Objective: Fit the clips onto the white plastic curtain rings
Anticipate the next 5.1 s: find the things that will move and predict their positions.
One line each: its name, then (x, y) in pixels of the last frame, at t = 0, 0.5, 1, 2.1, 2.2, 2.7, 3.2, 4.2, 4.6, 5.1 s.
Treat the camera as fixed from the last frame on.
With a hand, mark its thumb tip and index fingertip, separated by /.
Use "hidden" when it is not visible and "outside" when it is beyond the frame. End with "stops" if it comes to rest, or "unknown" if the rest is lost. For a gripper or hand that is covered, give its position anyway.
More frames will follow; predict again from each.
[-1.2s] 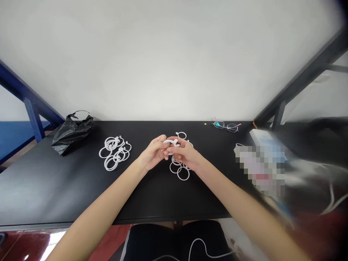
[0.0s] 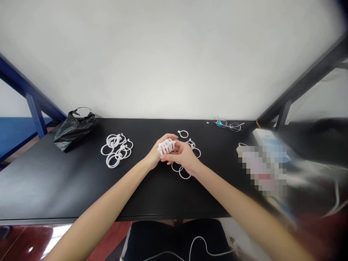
bunch of white curtain rings: (166, 146) (168, 150) (169, 154) (166, 148) (166, 148) (165, 147) (168, 144) hidden hidden hidden
bunch of white curtain rings: (177, 166) (177, 166) (177, 166) (177, 166) (177, 166) (177, 166) (177, 166) (177, 166) (180, 157) (172, 149)
left hand: (175, 147)/(177, 140) (173, 154)/(180, 144) (167, 154)/(178, 144) (168, 151)/(175, 147) (170, 151)/(175, 149) (175, 143)/(172, 150) (167, 145)/(167, 148) (149, 139)/(149, 132) (177, 157)/(184, 149) (169, 151)/(170, 151)
right hand: (160, 159)/(162, 148) (161, 159)/(163, 157) (161, 157)/(164, 162) (160, 157)/(161, 163) (160, 159)/(160, 163) (159, 160)/(160, 164) (163, 151)/(164, 152) (191, 130)/(190, 128) (184, 142)/(181, 136) (187, 144)/(183, 140)

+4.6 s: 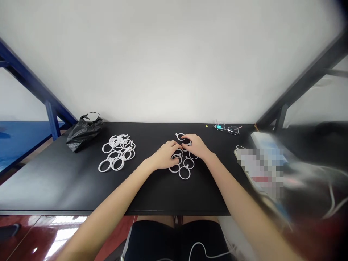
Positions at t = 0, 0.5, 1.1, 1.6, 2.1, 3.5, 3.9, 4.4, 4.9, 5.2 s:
bunch of white curtain rings: (177, 156) (171, 150) (166, 146) (168, 145) (160, 143) (168, 145) (168, 145) (167, 142) (167, 144) (166, 145)
left hand: (176, 158)/(183, 151) (169, 152)/(170, 152) (168, 143)/(168, 138) (165, 135)/(169, 135) (163, 133)/(165, 134) (167, 131)/(175, 135) (165, 130)/(175, 135) (160, 127)/(174, 133) (163, 133)/(154, 145) (169, 143)/(161, 142)
right hand: (183, 144)/(181, 139) (186, 146)/(183, 143) (174, 148)/(174, 147) (176, 144)/(178, 142) (174, 152)/(174, 151) (178, 140)/(179, 137) (178, 139)/(178, 138) (178, 135)/(181, 141) (170, 144)/(167, 145) (171, 142)/(170, 145)

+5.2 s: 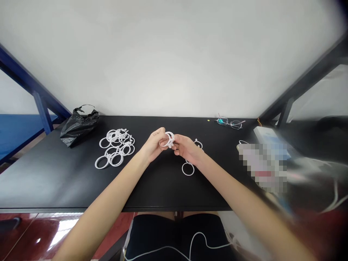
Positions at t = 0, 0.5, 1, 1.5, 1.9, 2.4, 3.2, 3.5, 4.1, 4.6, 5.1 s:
left hand: (171, 137)/(162, 137) (169, 136)/(174, 133) (173, 141)/(182, 138) (176, 143)/(181, 139) (175, 144)/(180, 140) (174, 144)/(179, 139) (176, 144)/(179, 143) (171, 142)/(177, 137) (172, 142)/(176, 139) (170, 142)/(170, 146) (170, 143)/(173, 141)
right hand: (173, 136)/(172, 140) (166, 152)/(164, 139) (165, 154)/(162, 146) (163, 154)/(163, 149) (163, 151)/(164, 148) (165, 152)/(164, 145) (162, 157)/(163, 145) (164, 152)/(166, 150) (168, 142)/(164, 146) (168, 139)/(164, 146) (163, 148)/(161, 151)

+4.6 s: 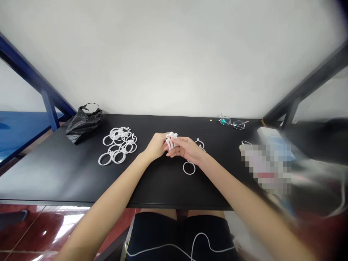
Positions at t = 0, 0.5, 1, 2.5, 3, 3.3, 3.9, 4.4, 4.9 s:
bunch of white curtain rings: (172, 141) (167, 140) (171, 139) (146, 136) (128, 135) hidden hidden hidden hidden
bunch of white curtain rings: (192, 162) (192, 162) (192, 162) (192, 162) (192, 162) (195, 155) (185, 138) (180, 136) (180, 138)
left hand: (171, 141)/(172, 145) (171, 142)/(174, 140) (171, 140)/(176, 137) (143, 137)/(140, 138) (129, 135)/(124, 131) (152, 139)/(151, 136) (178, 147)/(178, 146) (173, 139)/(170, 140) (178, 135)/(175, 132)
right hand: (170, 138)/(165, 144) (164, 146)/(163, 150) (166, 141)/(166, 148) (181, 127)/(180, 129) (191, 129)/(190, 131) (204, 148)/(200, 146) (189, 135)/(192, 134) (183, 134)/(188, 131) (179, 137)/(185, 131)

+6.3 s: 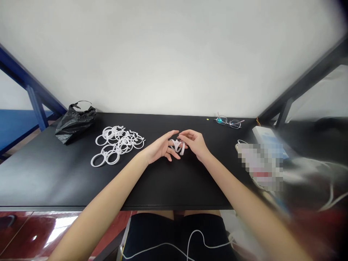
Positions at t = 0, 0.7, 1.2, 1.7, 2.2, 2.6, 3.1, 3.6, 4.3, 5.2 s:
bunch of white curtain rings: (177, 146) (178, 138) (179, 141) (174, 135) (173, 140) (171, 143) (173, 151) (169, 145) (172, 146) (168, 145)
left hand: (174, 130)/(181, 132) (172, 128)/(184, 134) (174, 130)/(183, 150) (174, 137)/(166, 140) (173, 145)/(178, 136) (181, 151)/(185, 137) (178, 153)/(186, 144) (170, 144)/(175, 138) (170, 146)/(176, 143) (116, 127)/(117, 124)
right hand: (178, 136)/(180, 136) (183, 130)/(183, 133) (181, 130)/(173, 131) (172, 143)/(175, 139) (169, 149)/(170, 145) (173, 157)/(165, 144) (170, 145)/(167, 154) (167, 152)/(163, 150) (166, 149)/(166, 152) (169, 147)/(169, 142)

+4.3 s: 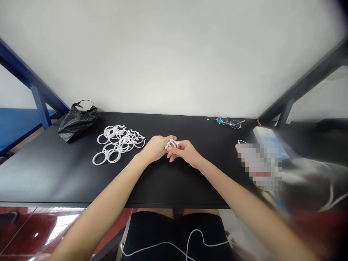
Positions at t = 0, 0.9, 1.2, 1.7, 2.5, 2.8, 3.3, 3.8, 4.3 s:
pile of white curtain rings: (117, 143) (118, 144) (122, 143) (158, 149) (159, 149) (157, 149) (164, 144) stops
left hand: (170, 145)/(176, 142) (118, 126)/(118, 123) (121, 124)/(126, 124) (164, 119)/(168, 125) (159, 113)/(167, 119) (159, 122)/(162, 123) (164, 155)/(166, 134) (161, 140)/(164, 135) (161, 139)/(160, 139)
right hand: (167, 148)/(166, 151) (169, 146)/(169, 142) (170, 146)/(172, 141) (173, 150)/(173, 139) (170, 175)/(166, 139) (167, 162)/(166, 138) (167, 157)/(166, 135) (172, 146)/(172, 134) (177, 139)/(177, 135)

